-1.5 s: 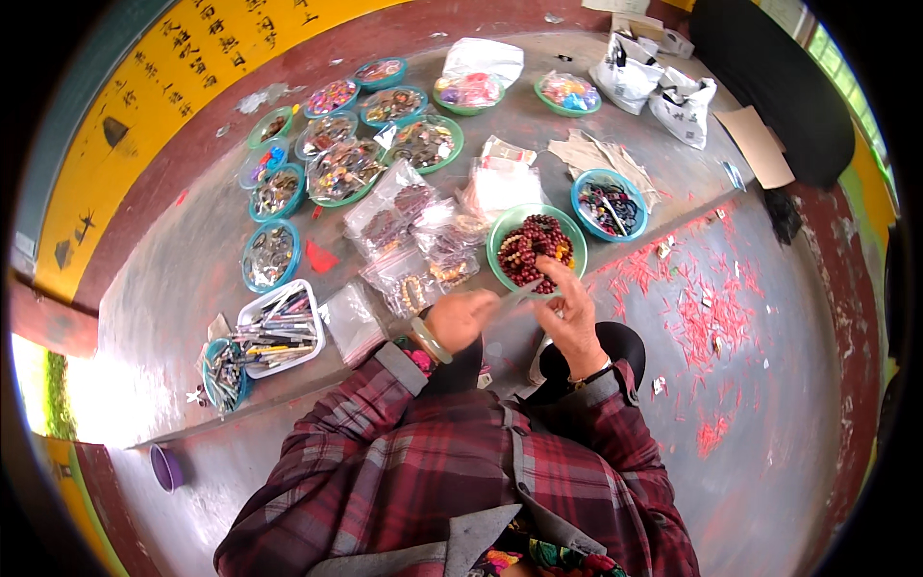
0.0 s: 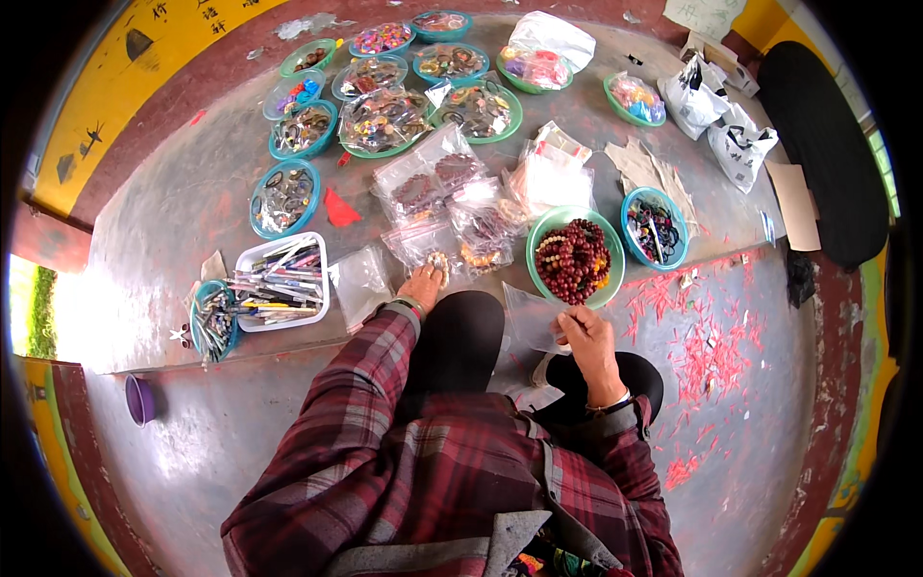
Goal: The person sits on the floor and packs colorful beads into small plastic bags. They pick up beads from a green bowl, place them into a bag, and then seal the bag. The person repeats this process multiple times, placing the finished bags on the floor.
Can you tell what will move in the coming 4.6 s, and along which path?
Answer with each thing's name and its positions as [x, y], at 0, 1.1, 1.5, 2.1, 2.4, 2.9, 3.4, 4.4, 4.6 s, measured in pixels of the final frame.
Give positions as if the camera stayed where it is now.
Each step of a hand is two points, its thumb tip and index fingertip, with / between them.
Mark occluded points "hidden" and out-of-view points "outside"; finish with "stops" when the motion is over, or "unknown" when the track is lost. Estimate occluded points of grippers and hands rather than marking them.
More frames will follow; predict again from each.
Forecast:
bunch of empty clear zip bags: [531, 320] [529, 332] [532, 330] [528, 330] [543, 320] [553, 330] [553, 328] [526, 325] [527, 331]
clear zip bag for pale bead bracelet: [424, 254] [539, 209] [579, 222] [590, 227] [575, 286] hidden hidden hidden hidden
left hand: [433, 285]/[438, 274] [531, 198]/[530, 194] [564, 209]/[557, 211] [576, 216]/[569, 219] [547, 283]/[554, 279] [553, 311]/[557, 313] [541, 319]/[550, 314] [429, 292]/[431, 279] [432, 283]/[435, 277]
right hand: [562, 317]/[559, 321] [548, 327]/[547, 324] [542, 328]/[540, 324] [547, 331]/[548, 330] [564, 326]/[563, 325] [572, 322]/[572, 316] [572, 330]/[587, 296] [562, 326]/[560, 321] [559, 329]/[558, 324]

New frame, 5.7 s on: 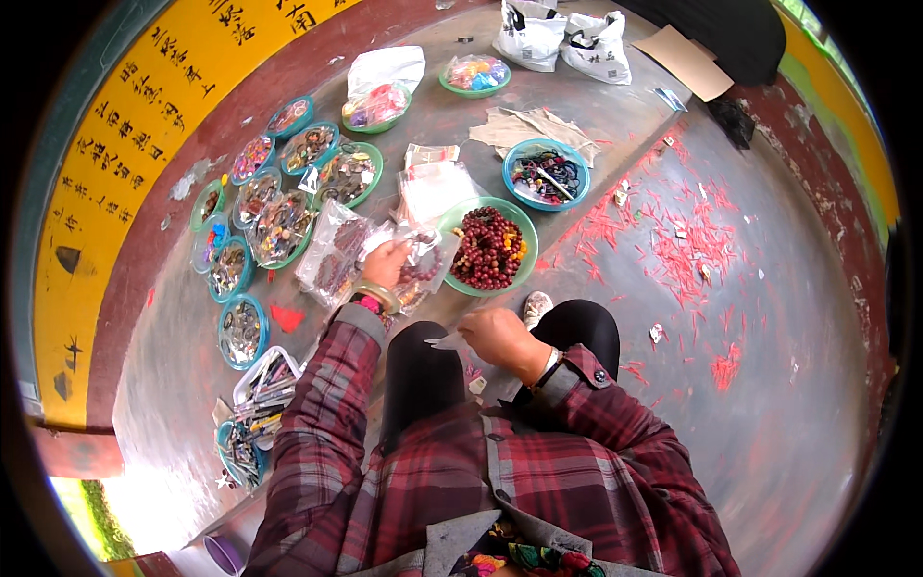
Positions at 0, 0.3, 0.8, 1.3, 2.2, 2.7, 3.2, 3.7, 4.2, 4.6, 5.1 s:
bunch of empty clear zip bags: [447, 343] [447, 343] [449, 347] [450, 345] [452, 332] [440, 342] [460, 326] [466, 321] [464, 336] [449, 342] [446, 331]
clear zip bag for dark red bracelet: [423, 264] [506, 237] [513, 236] [517, 234] [428, 336] [427, 310] hidden hidden hidden hidden hidden
left hand: [408, 242]/[412, 248] [477, 220]/[480, 224] [492, 221]/[489, 226] [498, 220]/[495, 218] [426, 318]/[428, 317] [420, 303]/[424, 302] [461, 333]/[464, 323] [450, 334]/[457, 324] [454, 341]/[455, 330] [414, 352]/[415, 346] [388, 341]/[387, 335]
right hand: [467, 333]/[467, 332] [467, 339]/[468, 340] [466, 341]/[467, 343] [470, 338]/[472, 339] [477, 321]/[480, 324] [470, 341]/[466, 338] [470, 323]/[473, 319] [472, 328]/[463, 300] [475, 333]/[467, 326] [477, 320]/[469, 313] [479, 318]/[476, 310]

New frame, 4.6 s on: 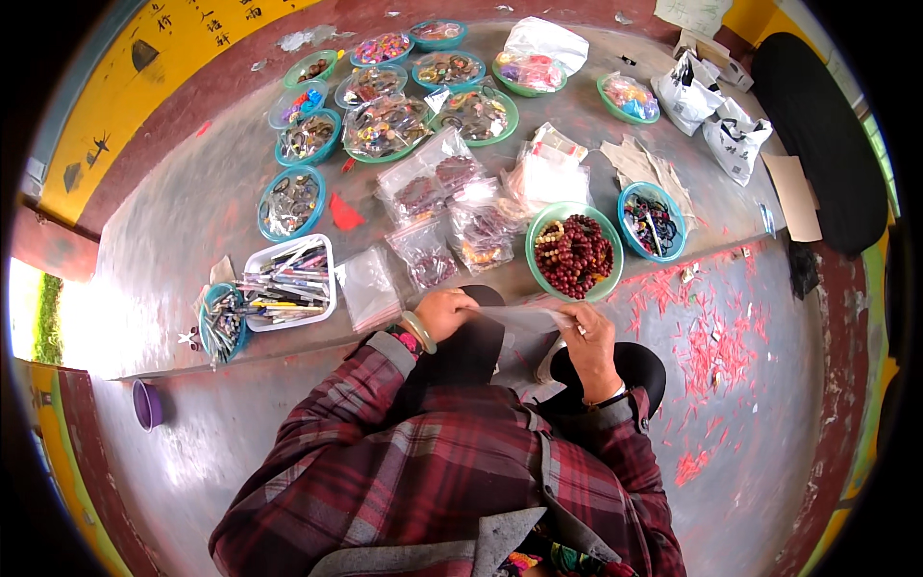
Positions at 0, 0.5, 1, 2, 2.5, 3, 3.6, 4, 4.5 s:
bunch of empty clear zip bags: [519, 323] [526, 313] [519, 317] [526, 322] [531, 323] [526, 326] [526, 326] [539, 316] [542, 312]
clear zip bag for dark red bracelet: [424, 255] [424, 255] [421, 241] [561, 204] [585, 217] [595, 212] [602, 229] [585, 300] hidden
left hand: [473, 314]/[475, 309] [434, 287]/[435, 280] [431, 278]/[430, 268] [545, 192]/[544, 188] [560, 205]/[558, 204] [574, 201]/[567, 200] [586, 209]/[579, 205] [552, 277]/[554, 273] [536, 304]/[538, 294]
right hand: [563, 319]/[561, 309] [562, 317]/[564, 309] [555, 319]/[557, 311] [553, 325]/[553, 314] [546, 327]/[548, 317] [546, 327]/[545, 315] [546, 327]/[547, 319] [562, 323]/[563, 319] [561, 318]/[563, 314]

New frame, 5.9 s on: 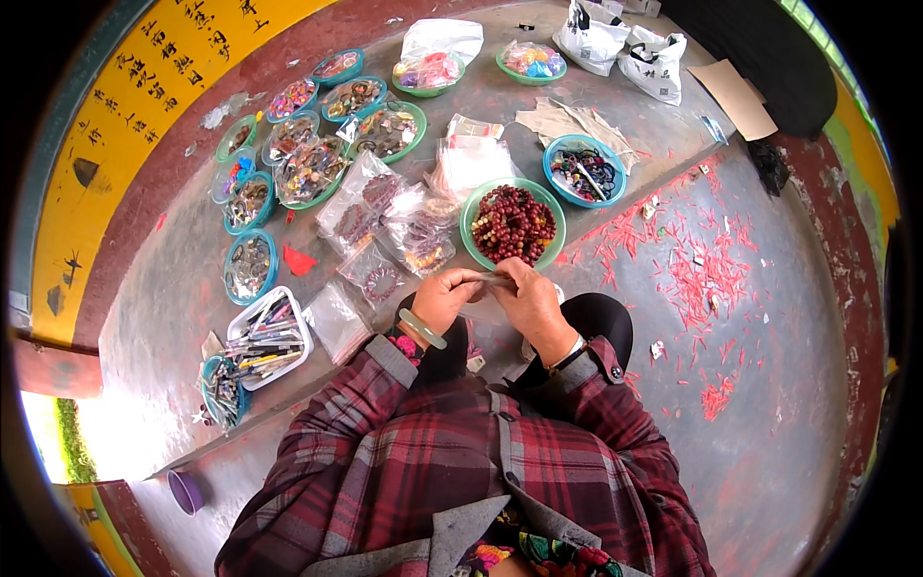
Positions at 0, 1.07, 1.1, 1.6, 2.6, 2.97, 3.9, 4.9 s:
bunch of empty clear zip bags: [490, 281] [470, 287] [466, 287] [367, 287] [343, 318] [340, 317] [326, 317] [326, 317]
left hand: [477, 287]/[485, 282] [448, 287]/[455, 287] [447, 286]/[454, 287] [349, 291]/[354, 292] [325, 327]/[324, 325] [341, 330]/[326, 320] [364, 311]/[346, 294] [359, 313]/[334, 304]
right hand: [499, 287]/[499, 281] [510, 263]/[504, 258] [510, 262]/[503, 258] [501, 257]/[494, 262] [473, 280]/[474, 289] [472, 283]/[473, 292] [465, 296]/[468, 304] [464, 309]/[467, 312]

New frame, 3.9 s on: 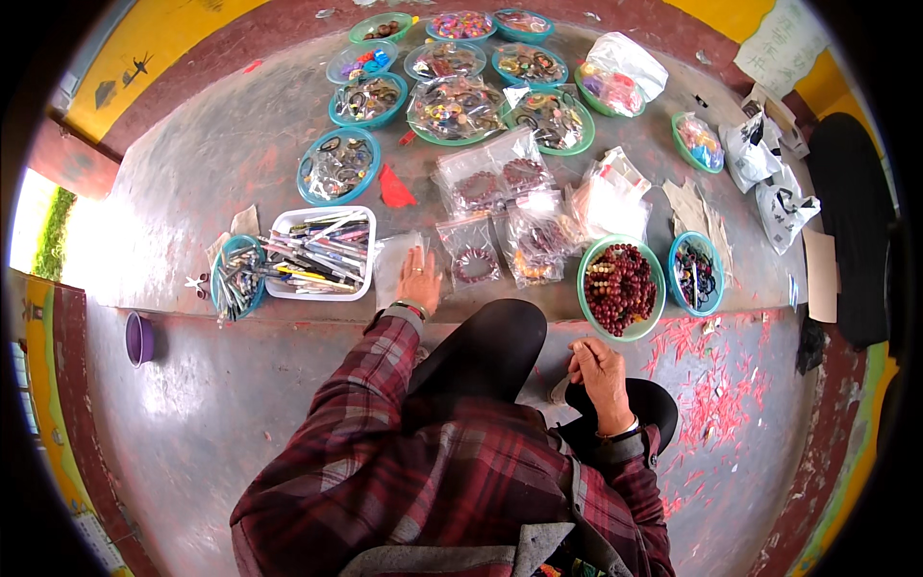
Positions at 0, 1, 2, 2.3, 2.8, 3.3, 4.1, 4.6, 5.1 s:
clear zip bag for maroon bead bracelet: [470, 254] [470, 254] [491, 259] [591, 297] [640, 341] [658, 318] [636, 284] [557, 323] [549, 324]
left hand: [438, 279]/[430, 252] [429, 277]/[408, 253] [491, 267]/[493, 264] [574, 315]/[582, 304] [549, 351]/[554, 348] [532, 329]/[536, 322] [470, 297]/[467, 279] [535, 334]/[536, 300] [539, 316]/[540, 319]
right hand: [577, 346]/[571, 351] [565, 353]/[562, 355] [569, 345]/[564, 346] [611, 330]/[594, 323] [663, 334]/[657, 324] [678, 299]/[672, 301] [654, 261]/[654, 263] [573, 323]/[571, 318] [557, 333]/[561, 317]

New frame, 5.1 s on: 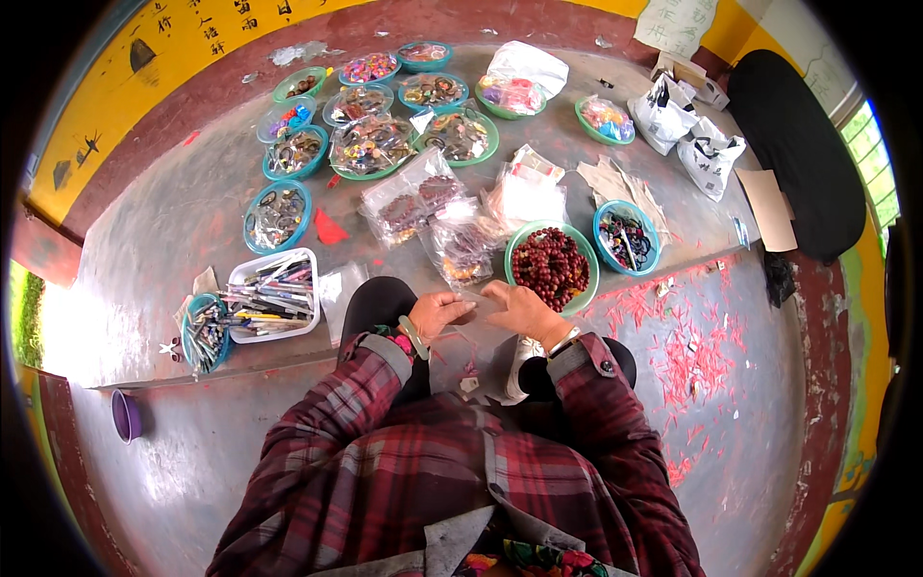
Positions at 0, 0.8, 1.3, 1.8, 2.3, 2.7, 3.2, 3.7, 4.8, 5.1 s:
clear zip bag for maroon bead bracelet: [473, 306] [483, 300] [489, 306] [493, 311] [497, 321] [496, 326] [499, 331] [490, 302] [489, 322] [487, 319]
clear zip bag for cream bead bracelet: hidden [467, 227] [467, 227] [480, 217] [538, 236] [593, 251] [577, 247] [566, 264] [499, 293] [494, 292]
left hand: [468, 304]/[472, 309] [453, 286]/[459, 294] [469, 293]/[474, 302] [472, 296]/[476, 306] [482, 303]/[481, 309] [485, 306]/[482, 313] [493, 313]/[486, 319] [478, 286]/[483, 295] stops
right hand: [487, 315]/[488, 301] [510, 256]/[510, 247] [505, 241]/[502, 235] [507, 222]/[510, 220] [552, 222]/[548, 225] [604, 238]/[607, 241] [587, 229]/[592, 235] [578, 236]/[583, 238] [518, 286]/[525, 293] [517, 288]/[523, 293]

